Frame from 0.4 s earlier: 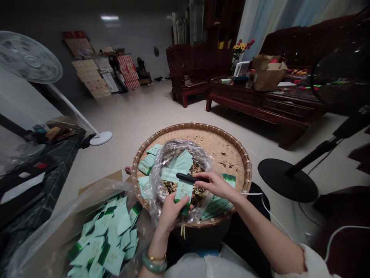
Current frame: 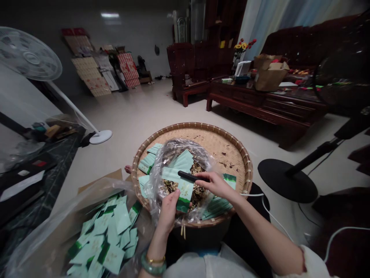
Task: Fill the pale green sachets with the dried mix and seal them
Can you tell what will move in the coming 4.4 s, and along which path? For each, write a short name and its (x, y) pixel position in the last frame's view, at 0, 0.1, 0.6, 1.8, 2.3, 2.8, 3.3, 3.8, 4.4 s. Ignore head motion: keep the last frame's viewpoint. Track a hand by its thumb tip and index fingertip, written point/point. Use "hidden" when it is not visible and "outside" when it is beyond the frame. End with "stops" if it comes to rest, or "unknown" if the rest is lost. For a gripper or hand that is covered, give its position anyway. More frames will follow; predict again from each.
pale green sachet: (184, 196) (184, 196) (184, 197) (162, 191) (123, 228) stops
black handheld heat sealer: (195, 179) (195, 179) (197, 180) (198, 184) (204, 183) stops
pale green sachet: hidden hidden hidden hidden (168, 174) (168, 175) (170, 175) (180, 188) (182, 191)
left hand: (182, 189)/(186, 193) (181, 189)/(186, 193) (181, 189)/(187, 194) (155, 196)/(164, 187) (146, 195)/(150, 180) (158, 189)/(158, 183) (159, 190)/(159, 184) (176, 192)/(175, 184) (177, 193)/(176, 185)
right hand: (195, 182)/(192, 181) (195, 183)/(193, 182) (197, 183)/(195, 180) (190, 168)/(186, 175) (172, 180)/(173, 177) (172, 181)/(172, 174) (173, 177)/(172, 176) (190, 183)/(183, 174) (191, 180)/(187, 171)

